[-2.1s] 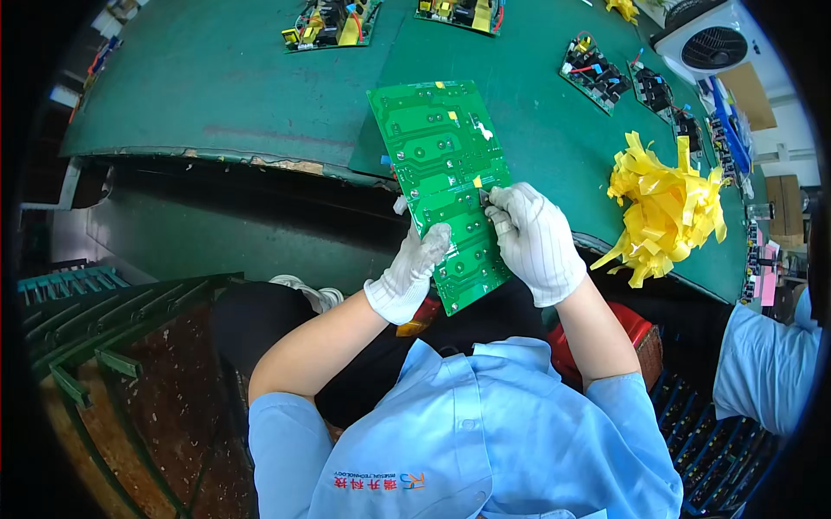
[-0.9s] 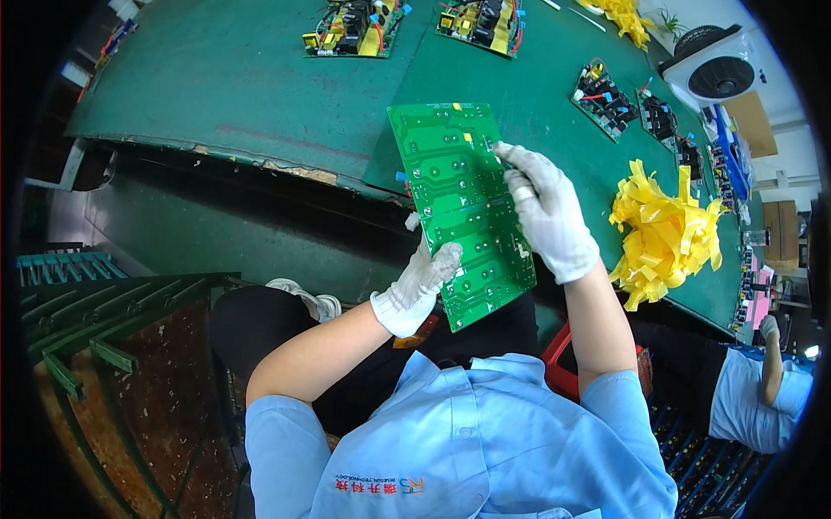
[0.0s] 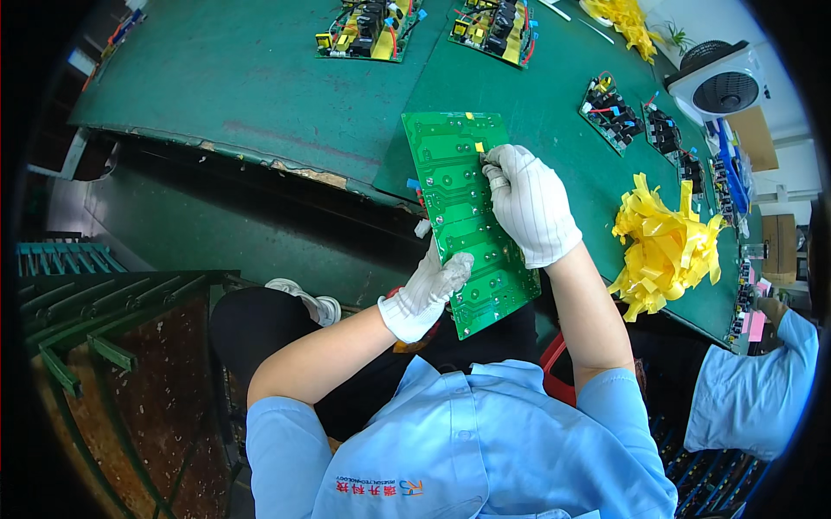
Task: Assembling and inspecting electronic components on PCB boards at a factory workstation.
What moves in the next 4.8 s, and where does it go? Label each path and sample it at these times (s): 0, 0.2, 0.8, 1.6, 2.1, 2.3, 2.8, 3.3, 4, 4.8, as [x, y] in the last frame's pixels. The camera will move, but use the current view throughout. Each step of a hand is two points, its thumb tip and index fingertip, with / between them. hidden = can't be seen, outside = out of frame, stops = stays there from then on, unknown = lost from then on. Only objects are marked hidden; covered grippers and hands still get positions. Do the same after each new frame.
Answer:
small white-handled knife: [486, 161] [488, 154] [490, 115] [484, 124] [489, 123] [486, 124] [483, 123] [483, 129] stops
right hand: [493, 169]/[491, 162] [490, 164]/[486, 152] [490, 116]/[484, 99] [484, 135]/[483, 114] [490, 132]/[491, 106] [487, 135]/[487, 107] [485, 137]/[484, 114] [484, 138]/[486, 124] [479, 136]/[480, 129] [488, 140]/[490, 134]

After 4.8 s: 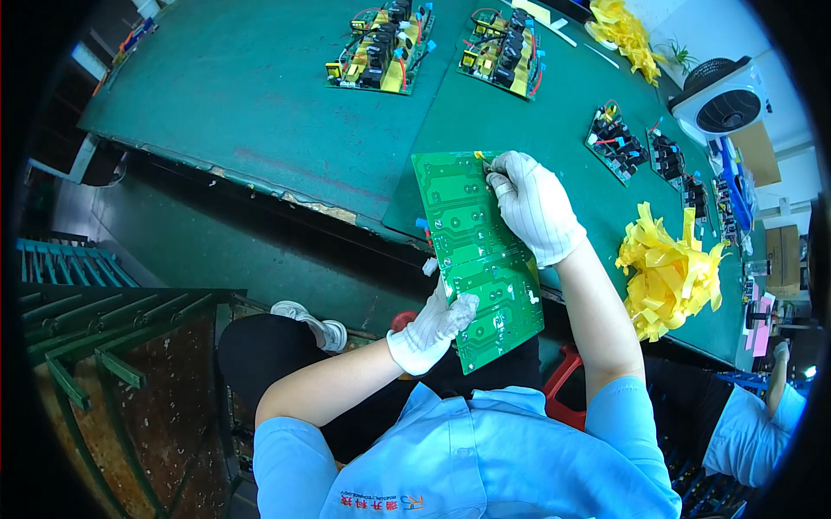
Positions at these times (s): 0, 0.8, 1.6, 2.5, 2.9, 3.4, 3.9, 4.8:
green circuit board with capacitors: [478, 256] [476, 258] [475, 256] [471, 255] [459, 249] [412, 192] [473, 216] [488, 215]
small white-handled knife: [491, 169] [485, 167] [487, 150] hidden hidden [609, 279] [584, 278] [536, 287]
left hand: [475, 292]/[490, 265] [473, 296]/[483, 263] [468, 294]/[480, 267] [440, 276]/[470, 260] [427, 307]/[452, 270] [427, 286]/[433, 235] [409, 237]/[468, 206] [508, 287]/[546, 259]
right hand: [495, 176]/[496, 171] [492, 176]/[488, 169] [493, 156]/[477, 143] [619, 303]/[621, 286] [611, 273]/[612, 264] [605, 290]/[617, 269] [580, 285]/[587, 273] [541, 303]/[543, 291]

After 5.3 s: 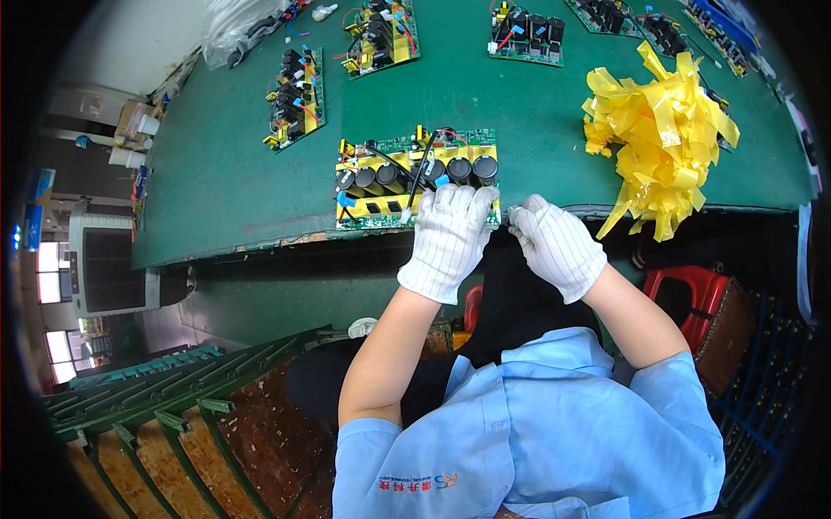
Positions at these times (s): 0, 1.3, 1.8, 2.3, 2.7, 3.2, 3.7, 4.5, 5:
small white-handled knife: [509, 218] [509, 216] [509, 211] [508, 206] [508, 202] [503, 199] hidden hidden hidden
long yellow tape strip: [380, 205] [380, 205] [380, 205] [380, 205] [380, 205] [380, 205] [385, 203] [426, 162] [424, 159]
left hand: [482, 228]/[493, 194] [486, 224]/[494, 195] [484, 225]/[493, 193] [487, 221]/[490, 188] [472, 236]/[458, 190] [486, 227]/[467, 192] [473, 209]/[468, 193] [494, 229]/[462, 191] [423, 220]/[406, 192]
right hand: [524, 233]/[517, 220] [521, 227]/[517, 218] [522, 215]/[510, 199] [517, 207]/[503, 200] [522, 204]/[501, 193] [516, 198]/[500, 188] [493, 197]/[480, 180] [460, 158]/[437, 142] [456, 144]/[431, 135]

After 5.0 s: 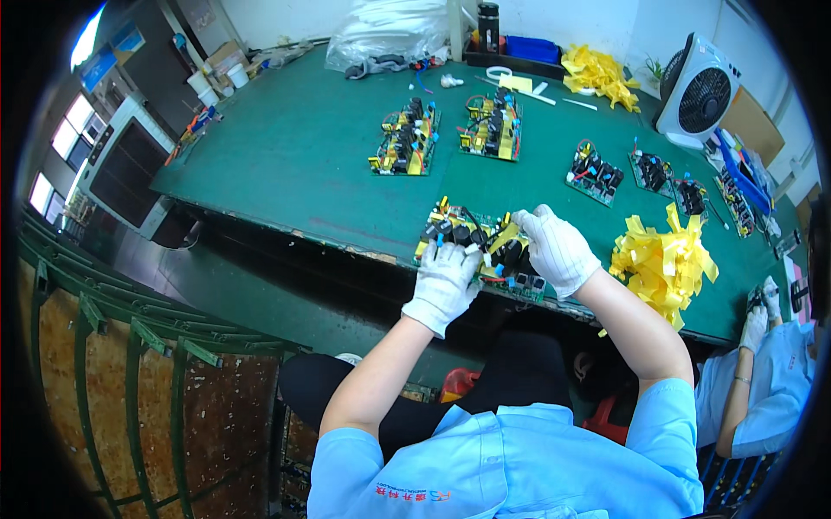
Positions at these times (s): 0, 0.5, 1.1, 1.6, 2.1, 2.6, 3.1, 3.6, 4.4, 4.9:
green circuit board with capacitors: [483, 253] [477, 250] [484, 249] [484, 251] [491, 247] [489, 245] [472, 208] [468, 209] [471, 216] [470, 216]
small white-handled knife: hidden hidden hidden hidden [627, 356] [609, 332] [564, 219] [556, 199] [545, 172] [545, 177]
long yellow tape strip: [504, 236] [498, 230] [535, 157] [691, 262] hidden hidden hidden hidden hidden hidden
left hand: [478, 281]/[477, 255] [473, 280]/[476, 265] [481, 283]/[484, 257] [486, 315]/[490, 291] [469, 252]/[465, 223] [493, 241]/[487, 201] [440, 220]/[453, 181] [454, 196]/[453, 173] [469, 200]/[459, 193] [465, 200]/[457, 195]
right hand: [534, 235]/[518, 222] [532, 219]/[517, 207] [598, 116]/[584, 98] [700, 305]/[700, 285] [623, 360]/[641, 333] [600, 339]/[616, 312] [547, 228]/[559, 197] [489, 174]/[491, 163] [481, 202]/[484, 198] [479, 203]/[485, 200]

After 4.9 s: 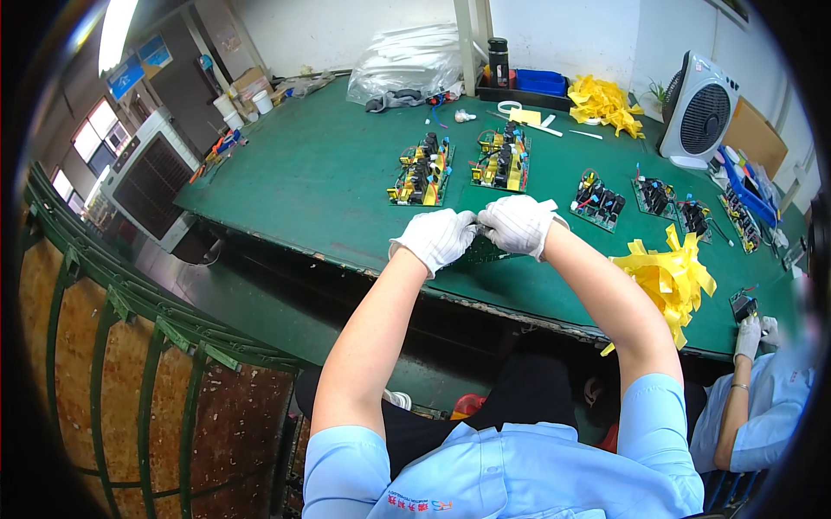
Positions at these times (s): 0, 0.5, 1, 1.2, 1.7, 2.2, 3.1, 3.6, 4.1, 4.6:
green circuit board with capacitors: [478, 244] [476, 245] [484, 240] [502, 234] [577, 201] [534, 272] [530, 286] [529, 291] [523, 301] [523, 303]
half circuit board with capacitors: hidden hidden hidden hidden [464, 206] [428, 241] stops
small white-handled knife: [547, 206] [548, 212] [555, 226] [554, 239] [551, 270] [547, 297] [581, 339] [560, 311] [546, 320] [543, 321]
left hand: [473, 229]/[466, 224] [468, 227]/[464, 222] [473, 219]/[468, 216] [492, 214]/[486, 215] [485, 221]/[483, 212] [433, 300]/[441, 265] [528, 289]/[541, 280] [526, 266]/[536, 265] [535, 282]/[535, 285] [537, 284]/[538, 288]
right hand: [485, 231]/[492, 229] [483, 231]/[491, 229] [488, 218]/[496, 220] [504, 213]/[512, 214] [550, 200]/[558, 203] [497, 297]/[500, 292] [575, 347]/[588, 327] [564, 323]/[567, 313] [553, 334]/[554, 326] [549, 336]/[551, 327]

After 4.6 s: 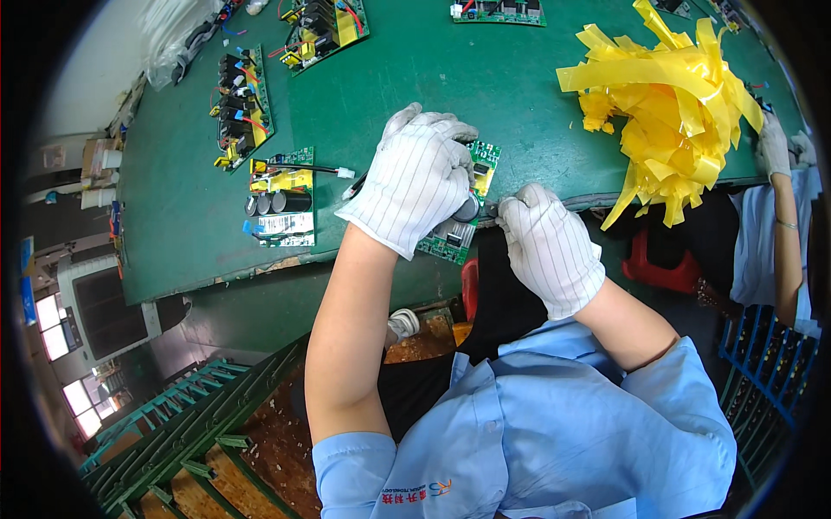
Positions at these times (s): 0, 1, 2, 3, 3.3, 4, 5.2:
small white-handled knife: [493, 211] [497, 206] [494, 199] [590, 200] [585, 197] hidden hidden
short yellow tape strip: [482, 179] [482, 179] [482, 179] [473, 174] [475, 172] hidden [749, 44]
left hand: [456, 162]/[462, 164] [459, 156]/[462, 156] [457, 153]/[459, 161] [441, 147]/[457, 132] [435, 142]/[450, 117] [425, 142]/[422, 89] [334, 184]/[300, 136]
right hand: [513, 229]/[510, 218] [513, 218]/[511, 207] [509, 213]/[509, 203] [509, 202]/[485, 174] [502, 201]/[479, 170] [475, 180]/[464, 162] [769, 160]/[763, 103]

